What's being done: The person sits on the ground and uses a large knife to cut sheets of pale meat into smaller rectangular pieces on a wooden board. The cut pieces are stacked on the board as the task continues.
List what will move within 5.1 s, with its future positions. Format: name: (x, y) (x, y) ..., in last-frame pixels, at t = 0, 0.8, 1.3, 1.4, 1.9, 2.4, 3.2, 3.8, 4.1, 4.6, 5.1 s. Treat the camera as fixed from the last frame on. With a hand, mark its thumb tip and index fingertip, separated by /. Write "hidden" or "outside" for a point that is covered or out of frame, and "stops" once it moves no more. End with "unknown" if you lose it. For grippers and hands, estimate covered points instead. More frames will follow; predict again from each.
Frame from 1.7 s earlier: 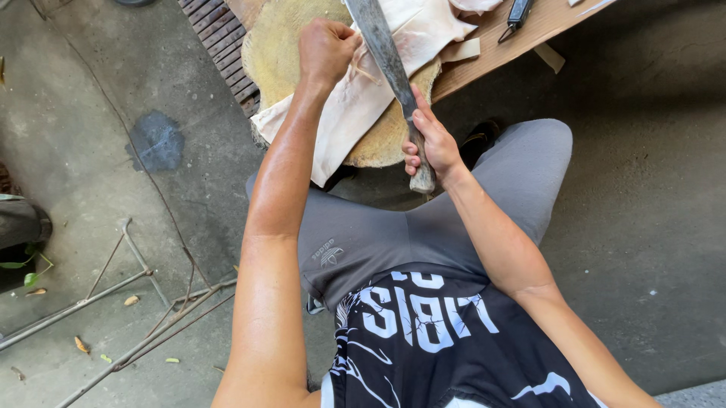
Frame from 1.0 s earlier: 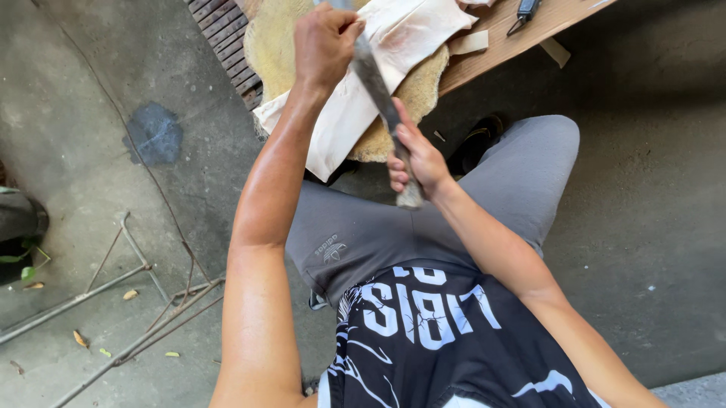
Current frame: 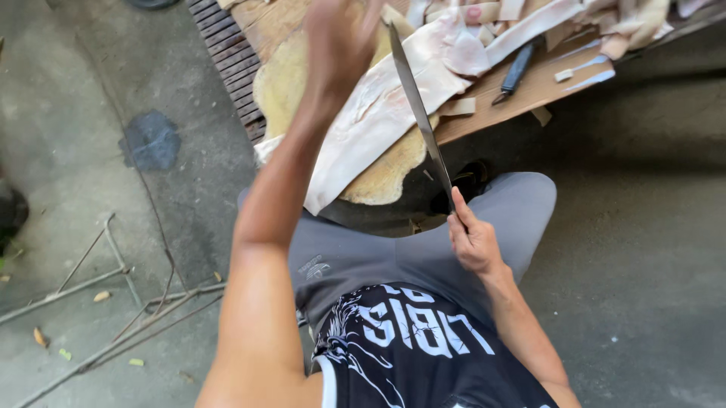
large machete knife: (425, 127) (519, 76) (437, 94) (444, 101) (404, 93) (419, 117) (412, 95) (395, 117) (394, 94) (404, 91) (390, 102)
long pale meat sheet: (369, 119) (355, 117) (333, 140) (336, 140) (345, 143) (351, 143) (334, 138) (336, 137) (332, 135) (344, 125) (358, 111)
left hand: (374, 15)/outside (309, 159)/(300, 152) (289, 163)/(288, 149) (285, 157)/(284, 142) (296, 161)/(294, 147) (291, 154)/(291, 143) (296, 155)/(295, 140) (302, 150)/(301, 136) (298, 142)/(293, 128) (307, 132)/(300, 124) (361, 106)/(339, 78)
right hand: (451, 221)/(455, 188) (493, 187)/(514, 145) (465, 176)/(464, 146) (470, 185)/(469, 154) (432, 180)/(431, 148) (442, 196)/(440, 167) (443, 185)/(439, 157) (421, 188)/(413, 164) (415, 173)/(415, 143) (414, 167)/(421, 134) (488, 104)/(495, 93)

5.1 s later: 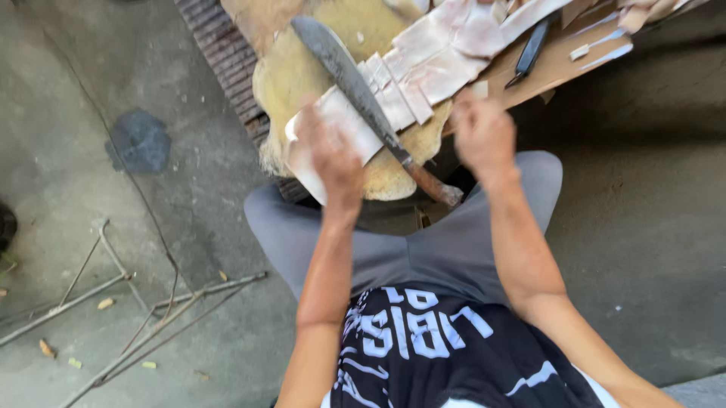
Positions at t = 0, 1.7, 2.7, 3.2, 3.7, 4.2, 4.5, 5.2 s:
large machete knife: (374, 116) (374, 116) (389, 128) (371, 127) (388, 100) (365, 128) (380, 126) (373, 108)
long pale meat sheet: (340, 127) (340, 127) (325, 139) (330, 148) (333, 143) (330, 152) (337, 162) (339, 146)
left hand: (336, 127)/(311, 103) outside (300, 156)/(283, 130) (299, 141)/(296, 125) (289, 141)/(283, 127) (306, 156)/(298, 140) (306, 156)/(297, 142) (302, 135)/(292, 121)
right hand: (459, 112)/(465, 101) outside (398, 187)/(397, 152) (398, 205)/(392, 178) (418, 210)/(422, 197) (401, 203)/(389, 176) (398, 193)/(397, 160) (405, 201)/(401, 171)

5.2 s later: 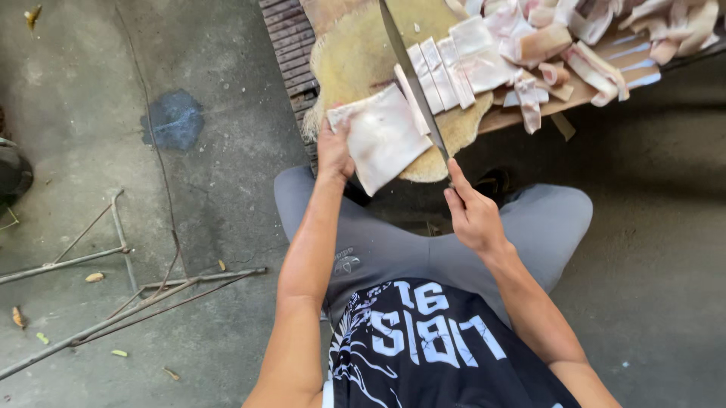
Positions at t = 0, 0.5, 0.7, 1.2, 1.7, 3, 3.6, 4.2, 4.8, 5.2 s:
large machete knife: (422, 104) (420, 133) (447, 107) (419, 110) (485, 122) (476, 127) (463, 122) (413, 136) (549, 109) (516, 111)
long pale meat sheet: (380, 136) (381, 139) (367, 121) (385, 127) (386, 131) (389, 130) (394, 132) (389, 129) hidden hidden
short pale meat slab: (482, 54) (482, 54) (482, 54) hidden hidden hidden hidden hidden (491, 40) (495, 46)
bunch of cut meat strips: hidden hidden hidden (462, 66) (462, 66) (462, 66) (462, 66) (462, 66) (532, 58) (470, 74)
left hand: (348, 116)/(341, 101) (349, 113)/(343, 100) (331, 116)/(319, 110) (365, 154)/(348, 139) (353, 153)/(348, 139) (376, 146)/(374, 143) (376, 154)/(378, 155) (390, 136)/(379, 116) (447, 120)/(478, 57) (390, 152)/(437, 108)
right hand: (448, 191)/(453, 158) (443, 201)/(445, 172) (462, 171)/(471, 141) (441, 197)/(447, 167) (470, 224)/(497, 209) (468, 226)/(493, 205) (470, 212)/(487, 178) (434, 199)/(437, 170) (519, 196)/(545, 170) (501, 194)/(521, 164)

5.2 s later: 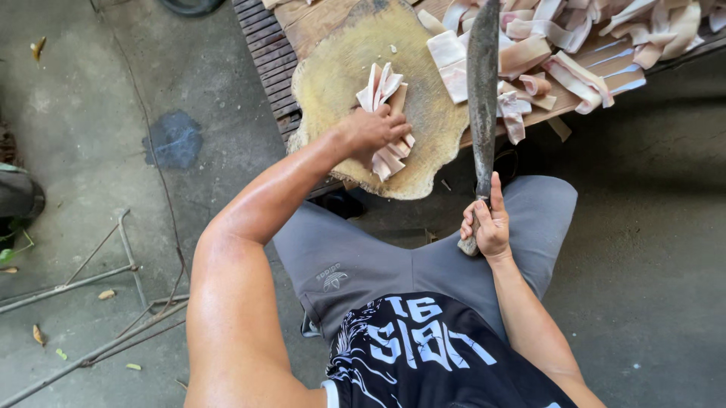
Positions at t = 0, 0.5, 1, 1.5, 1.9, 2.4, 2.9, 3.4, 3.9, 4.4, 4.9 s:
large machete knife: (483, 125) (492, 127) (556, 114) (534, 116) (539, 113) (479, 135) (428, 136) (395, 130) (401, 151) (445, 133) (418, 127)
short pale meat slab: (450, 65) (450, 65) (450, 65) (471, 66) (466, 37) (324, 139) (357, 150) (351, 155) (355, 156) (368, 148) (361, 151)
bunch of cut meat strips: (383, 119) (406, 73) hidden hidden hidden hidden hidden hidden hidden hidden hidden
left hand: (366, 170)/(409, 125) (390, 123)/(396, 106) (449, 58)/(441, 42) (455, 45)/(438, 39) (463, 8)/(452, 11) (334, 84)/(343, 85) (321, 164)/(280, 151) (318, 159)/(310, 152) (309, 157)/(312, 147) (325, 152)/(323, 140) (328, 152)/(330, 148)
right hand: (478, 204)/(496, 174) (481, 206)/(503, 176) (519, 185)/(545, 165) (509, 187)/(532, 164) (512, 186)/(535, 164) (485, 211)/(499, 178) (448, 214)/(452, 182) (431, 208)/(429, 174) (431, 215)/(430, 185) (450, 227)/(440, 221) (444, 225)/(450, 195)

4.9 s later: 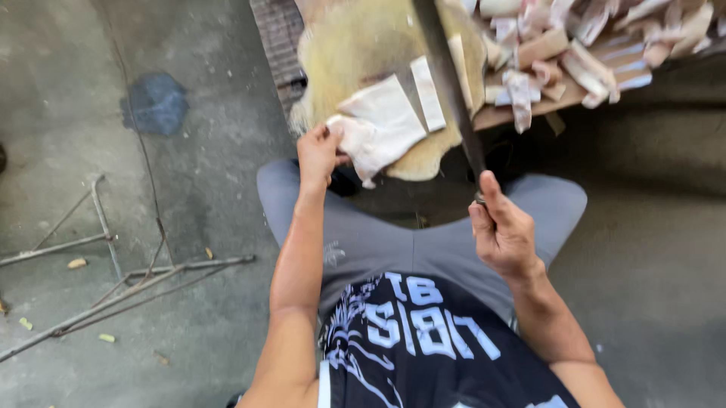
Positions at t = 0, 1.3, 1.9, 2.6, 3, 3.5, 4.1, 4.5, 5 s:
large machete knife: (456, 102) (402, 127) (410, 129) (405, 132) (458, 123) (402, 140) (420, 115) (446, 112) (440, 124)
diamond-shaped meat piece: hidden hidden hidden hidden (350, 107) (349, 112) (338, 105) (341, 96) (338, 97)
left hand: (340, 126)/(342, 122) (361, 148)/(361, 138) (361, 144)/(360, 141) (365, 139)/(364, 136) (338, 142)/(341, 143) (355, 116)/(330, 95) (327, 107)/(328, 103) (326, 106)/(332, 95) (373, 143)/(368, 132)
right hand: (471, 207)/(487, 176) (427, 193)/(427, 162) (432, 194)/(434, 165) (430, 198)/(431, 171) (455, 226)/(479, 208) (429, 198)/(429, 170) (446, 203)/(452, 172) (457, 183)/(470, 151) (448, 196)/(454, 170)

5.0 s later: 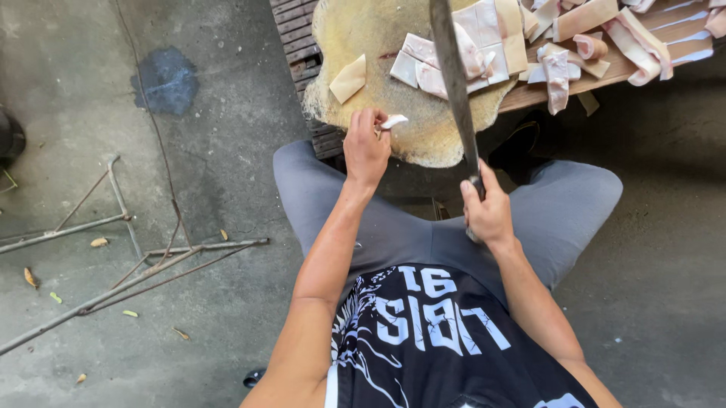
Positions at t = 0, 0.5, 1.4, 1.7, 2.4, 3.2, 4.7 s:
large machete knife: (459, 108) (450, 105) (466, 112) (469, 106) (438, 107) (398, 110) (403, 110)
diamond-shaped meat piece: (348, 78) (348, 78) (357, 73) (360, 82) (338, 74) (338, 74) (383, 116)
small triangular meat piece: (394, 121) (390, 132) (419, 86) (419, 86) (401, 112) (393, 113) (425, 85)
left hand: (386, 128)/(381, 116) (382, 140)/(365, 116) (360, 86)/(348, 55) (361, 98)/(346, 84) (406, 109)/(398, 97) (387, 100)/(383, 99) (369, 127)/(361, 118)
right hand: (464, 186)/(472, 158) (465, 183)/(478, 155) (463, 190)/(476, 157) (471, 187)/(482, 154) (461, 201)/(469, 170) (423, 192)/(425, 160) (431, 200)/(435, 170)

